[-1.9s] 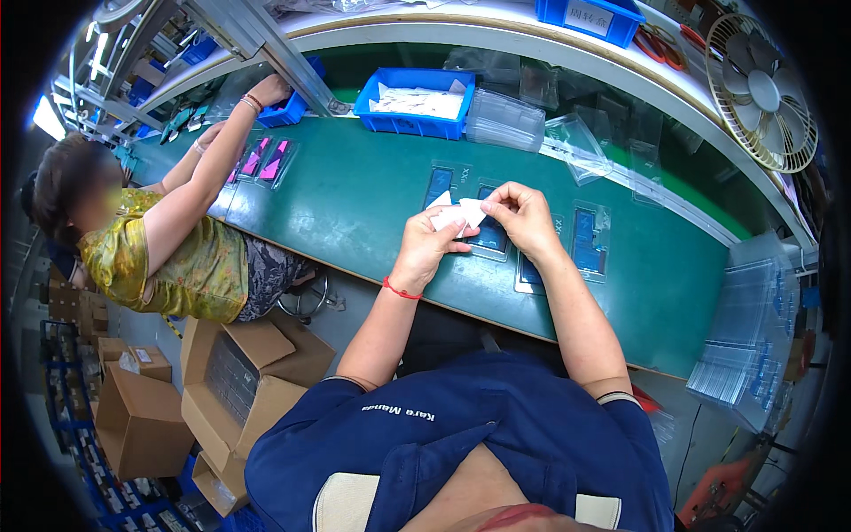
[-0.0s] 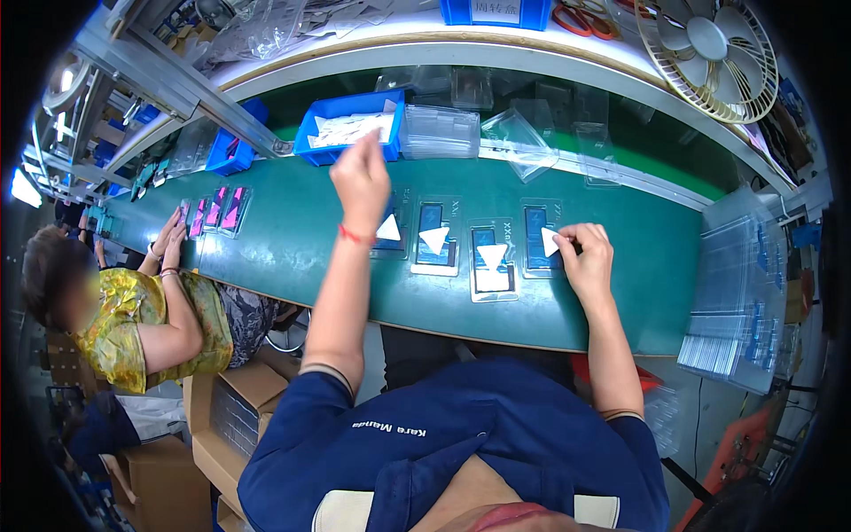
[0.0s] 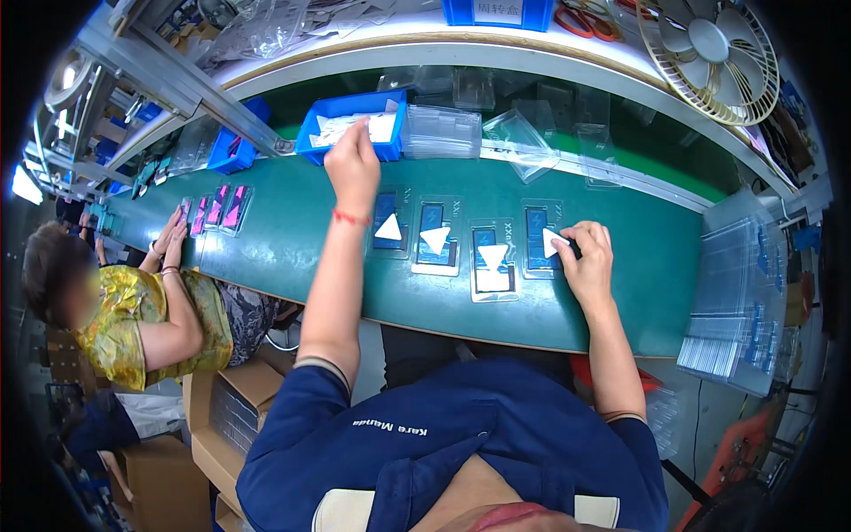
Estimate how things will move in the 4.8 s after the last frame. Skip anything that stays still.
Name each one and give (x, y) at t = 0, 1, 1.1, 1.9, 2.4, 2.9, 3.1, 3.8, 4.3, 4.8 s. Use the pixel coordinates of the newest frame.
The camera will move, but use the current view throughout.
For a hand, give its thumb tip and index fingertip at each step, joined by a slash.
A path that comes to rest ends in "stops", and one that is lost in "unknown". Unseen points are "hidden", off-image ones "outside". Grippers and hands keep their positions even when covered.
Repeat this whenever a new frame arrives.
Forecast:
clear tray with blue insert: (388, 223) (259, 217) (250, 216) stops
clear tray with blue insert: (435, 237) (280, 216) (273, 217) stops
clear tray with blue insert: (492, 261) (306, 220) (299, 223) stops
white triangle piece: (388, 229) (251, 225) stops
white triangle piece: (551, 242) (329, 223) stops
large clear plastic sheet: (745, 279) (745, 279) (745, 279) (785, 352) (639, 439) (641, 434) (644, 428) (656, 422) stops
clear blister tray: hidden hidden hidden hidden hidden hidden hidden (590, 165) (542, 226) (553, 236)
clear blister tray: hidden hidden hidden hidden hidden hidden hidden (586, 164) (543, 225) (554, 235)
left hand: (383, 144)/(374, 127) (309, 211)/(290, 187) (354, 224)/(345, 197) (496, 250)/(506, 235) (494, 247)/(505, 232) (503, 257)/(512, 239) (504, 258)/(513, 240) (530, 222)/(535, 218) (532, 228)/(535, 232) (535, 233)/(535, 237)
right hand: (548, 249)/(558, 229) (486, 245)/(492, 209) (610, 245)/(628, 221) (768, 373)/(776, 379) (631, 411)/(632, 413) (638, 411)/(641, 413) (627, 403)/(634, 404) (576, 191)/(596, 167) (532, 248)/(560, 219) (561, 231)/(578, 217)

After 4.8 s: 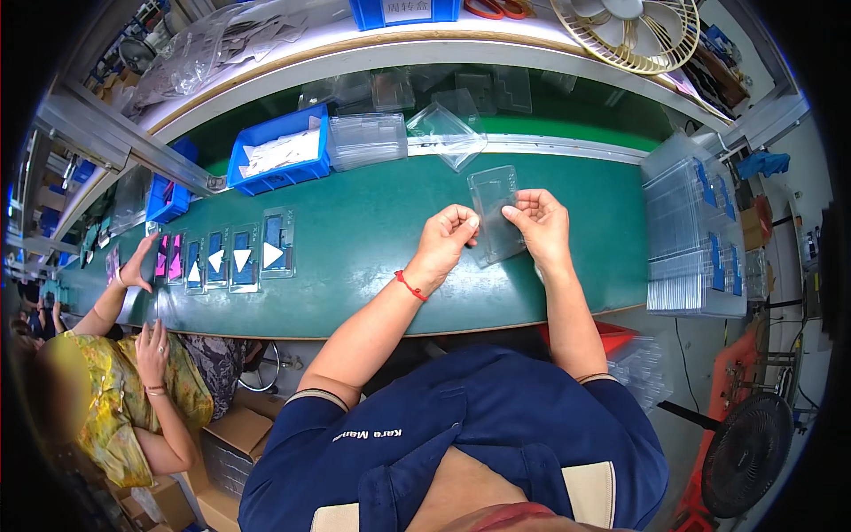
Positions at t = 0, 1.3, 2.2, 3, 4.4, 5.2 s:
clear blister tray: (447, 136) (443, 129) (457, 188) (420, 200) (426, 225) (426, 225)
clear blister tray: (496, 215) (478, 228) stops
clear blister tray: (496, 215) (533, 218) stops
clear blister tray: (447, 136) (443, 129) (460, 187) (554, 172) (565, 211) (565, 211)
blue flat insert: hidden hidden hidden hidden (712, 248) (715, 189)
left hand: (477, 218)/(478, 222) (455, 208)/(453, 202) (438, 192)/(442, 192) (398, 193)/(402, 197) (386, 214)/(387, 213) (391, 222)/(392, 220)
right hand: (502, 210)/(516, 194) (458, 165)/(464, 154) (445, 220)/(471, 162) (540, 193)/(570, 157) (707, 240)/(718, 253) (712, 180)/(728, 188)

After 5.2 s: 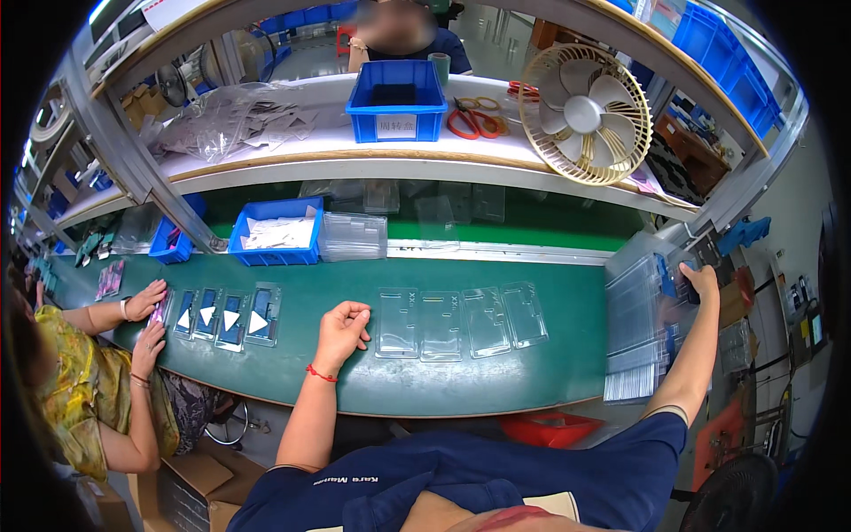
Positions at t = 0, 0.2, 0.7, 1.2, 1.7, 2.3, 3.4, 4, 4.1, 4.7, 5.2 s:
blue flat insert: hidden hidden (664, 266) (569, 280) (413, 324) (352, 329) stops
blue flat insert: hidden hidden hidden (566, 282) (371, 356) (421, 325) hidden (398, 345) stops
blue flat insert: hidden hidden hidden (571, 279) (364, 358) (376, 348) (442, 335) stops
blue flat insert: (683, 277) (692, 271) (663, 267) (548, 290) (345, 367) (356, 356) (442, 333) (497, 323) (485, 324) (477, 331) (477, 331)
left hand: (367, 312)/(369, 311) (368, 311)/(369, 309) (370, 312)/(372, 311) (429, 340)/(432, 315) (384, 370)/(387, 339) (395, 360)/(392, 333) (449, 352)/(438, 307) (300, 228)/(291, 212) (308, 236)/(295, 218) (286, 215)/(285, 215) (347, 277)/(346, 269)
right hand: (680, 269)/(697, 273) (683, 265)/(701, 267) (654, 258)/(673, 258) (564, 273)/(576, 243) (405, 307)/(408, 292) (422, 316)/(424, 290) (446, 333)/(452, 326) (507, 326)/(518, 307) (496, 327)/(506, 307) (486, 329)/(496, 308) (408, 306)/(413, 288)

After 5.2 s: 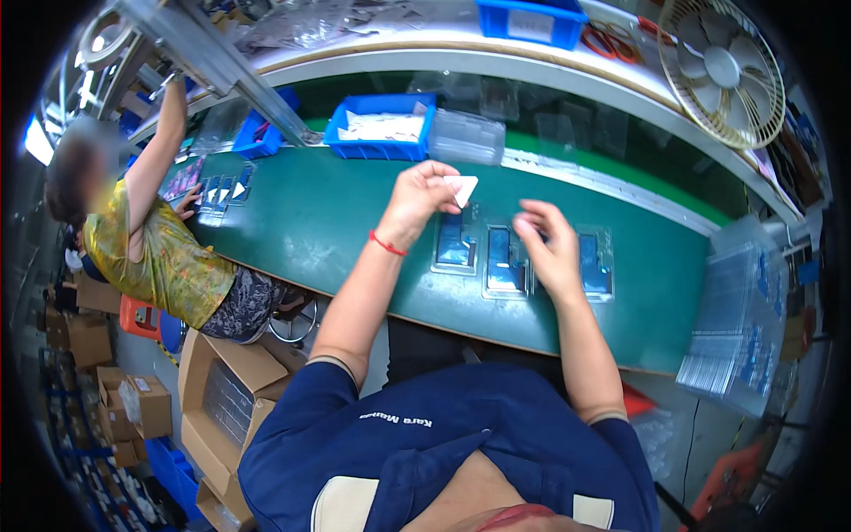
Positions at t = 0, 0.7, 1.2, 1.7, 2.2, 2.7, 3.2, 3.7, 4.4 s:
clear blister tray: (456, 241) (456, 241) (456, 241) (456, 241) (456, 241) (456, 241) (456, 241) (456, 241) (293, 196)
clear blister tray: (505, 261) (505, 261) (505, 261) (505, 261) (505, 261) (505, 261) (505, 261) (505, 261) (315, 208)
clear blister tray: (553, 261) (553, 261) (553, 261) (553, 261) (553, 261) (553, 261) (553, 261) (553, 261) (348, 213)
clear blister tray: (594, 263) (594, 263) (594, 263) (594, 263) (594, 263) (594, 263) (594, 263) (590, 263) (383, 214)
blue flat insert: (453, 239) (453, 239) (453, 239) (453, 239) (453, 239) (453, 239) (453, 239) (453, 239) (293, 193)
blue flat insert: (501, 259) (501, 259) (501, 259) (501, 259) (501, 259) (501, 259) (501, 259) (501, 259) (315, 202)
blue flat insert: (552, 260) (552, 260) (552, 260) (552, 260) (552, 260) (552, 260) (552, 260) (552, 260) (349, 211)
blue flat insert: (592, 263) (592, 263) (592, 263) (592, 263) (592, 263) (592, 263) (592, 263) (588, 262) (384, 212)
white triangle piece: (461, 189) (502, 266) (502, 266) (502, 266) (502, 266) (502, 266) (502, 266) (502, 266) (317, 208)
bunch of white triangles: hidden (374, 128) (422, 119) (529, 225) (524, 224) (495, 222) (427, 180) hidden hidden
white triangle piece: hidden hidden hidden (537, 238) (550, 261) (554, 260) (554, 260) (554, 260) (349, 214)
white triangle piece: hidden hidden hidden hidden hidden (596, 259) (595, 265) (592, 263) (389, 211)
white triangle piece: hidden hidden hidden hidden hidden hidden (482, 217) (248, 204) (248, 204)
left hand: (455, 181)/(454, 173) (394, 137)/(385, 126) (419, 126)/(423, 125) (530, 228)/(528, 225) (526, 228)/(525, 225) (504, 219)/(501, 213) (439, 177)/(438, 170) (454, 208)/(446, 185) (325, 216)/(315, 192)
right hand: (517, 223)/(525, 205) (505, 251)/(510, 235) (504, 240)/(511, 231) (544, 230)/(547, 227) (557, 250)/(568, 241) (595, 264)/(606, 254) (492, 226)/(495, 221) (563, 294)/(586, 244) (376, 249)/(378, 205)

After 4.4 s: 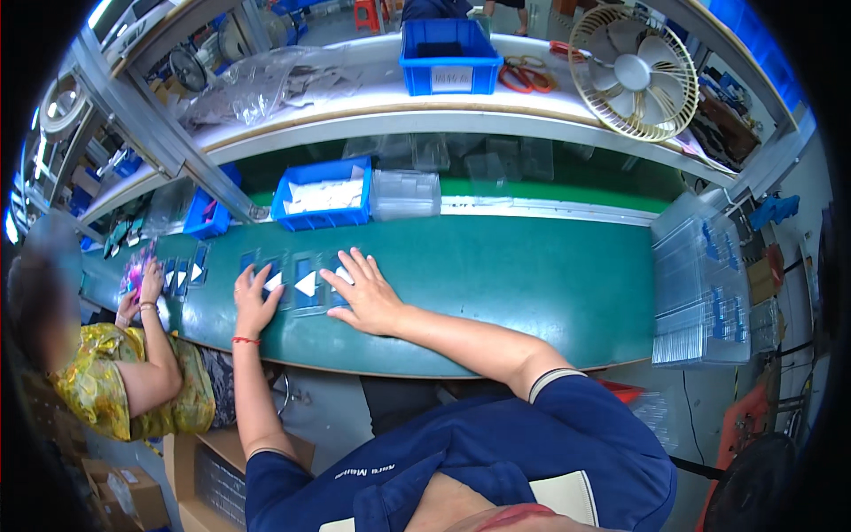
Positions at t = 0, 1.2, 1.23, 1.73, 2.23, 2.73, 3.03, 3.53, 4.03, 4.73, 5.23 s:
large clear plastic sheet: (711, 279) (719, 276) (723, 280) (635, 441) (631, 436) (651, 426) stops
clear blister tray: (249, 273) (214, 278) stops
clear blister tray: (273, 282) (234, 283) stops
clear blister tray: (306, 283) (257, 285) stops
clear blister tray: (340, 279) (282, 286) stops
blue flat insert: (249, 270) (209, 275) (209, 275) hidden hidden hidden hidden hidden hidden hidden hidden
blue flat insert: (271, 277) (232, 281) (232, 281) (232, 281) (232, 281) (232, 281) hidden hidden hidden hidden hidden
blue flat insert: (306, 281) (259, 283) (259, 283) (259, 283) (259, 283) (259, 283) hidden hidden hidden hidden hidden
blue flat insert: (339, 277) (288, 284) (288, 284) (288, 284) (288, 284) (288, 284) hidden hidden hidden hidden hidden
white triangle piece: (274, 282) (232, 285) (232, 285) (232, 285) (232, 285) (232, 285) hidden hidden hidden hidden hidden
white triangle piece: (306, 283) (259, 286) (259, 286) (259, 286) (259, 286) (259, 286) hidden hidden hidden hidden hidden
white triangle piece: (343, 275) (289, 284) stops
clear blister tray: hidden hidden hidden hidden hidden hidden (487, 177) (500, 211) (522, 274) stops
clear blister tray: hidden hidden hidden hidden hidden hidden hidden hidden (474, 211) (476, 229) (464, 244)
clear blister tray: hidden hidden hidden hidden hidden hidden hidden hidden (536, 162) (547, 231) (559, 214)
clear blister tray: hidden hidden hidden hidden hidden hidden hidden hidden hidden (548, 231) (559, 214)
clear blister tray: hidden hidden hidden hidden hidden hidden hidden hidden (536, 158) (569, 199) (568, 202)
left hand: (281, 289)/(269, 267) (434, 329)/(445, 307) (433, 327)/(443, 306) (417, 306)/(424, 294) (412, 305)/(418, 289) (493, 248)/(491, 245) (483, 236)/(483, 232) (475, 239)/(473, 231) (489, 232)/(486, 215) (482, 260)/(469, 237) (509, 256)/(508, 241)
right hand: (337, 314)/(331, 271) (734, 288)/(741, 290) (741, 293)/(748, 295) (638, 422)/(643, 434) (617, 405)/(628, 413) (548, 297)/(556, 283) (479, 196)/(505, 172) (501, 237)/(518, 200) (523, 178)/(551, 161) (567, 238)/(587, 192) (573, 240)/(581, 196)

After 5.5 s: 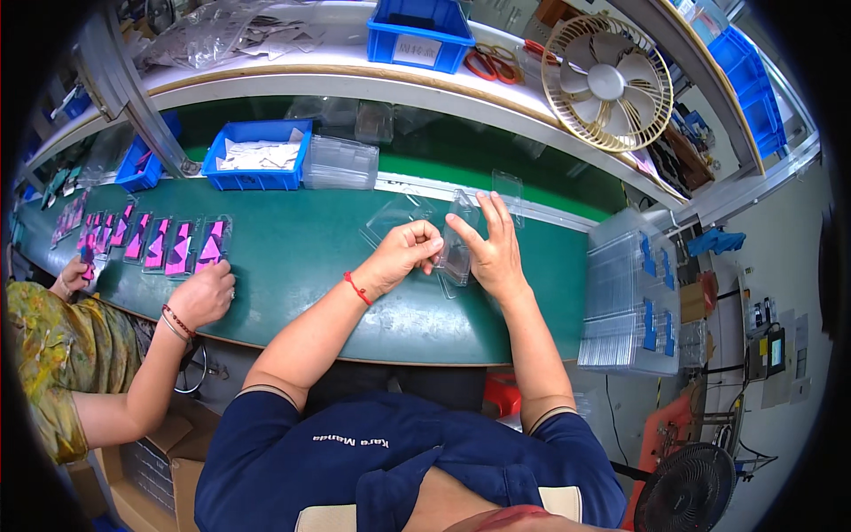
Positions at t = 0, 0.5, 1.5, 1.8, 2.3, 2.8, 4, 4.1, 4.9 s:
clear blister tray: (395, 223) (395, 223) (339, 236) (353, 231) (355, 243) (349, 240) stops
clear blister tray: (460, 239) (449, 222) (460, 257) stops
clear blister tray: (460, 239) (449, 222) (517, 276) (506, 271) (486, 263) (483, 271) stops
blue flat insert: (649, 325) (649, 325) (649, 325) (649, 325) (649, 325) (649, 325) (643, 322) (661, 303) (648, 254)
left hand: (439, 239)/(436, 246) (438, 244)/(433, 248) (317, 242)/(314, 247) (392, 315)/(393, 262) (378, 299)/(382, 279) (372, 299)/(371, 278) (357, 279)/(357, 256) (355, 277)/(355, 256) (350, 270)/(351, 260)
right hand: (476, 238)/(453, 215) (444, 253)/(466, 210) (421, 322)/(428, 275) (464, 317)/(485, 270) (447, 299)/(467, 264) (540, 293)/(566, 270) (641, 309)/(655, 316) (655, 292)/(669, 298) (640, 241)/(659, 246)

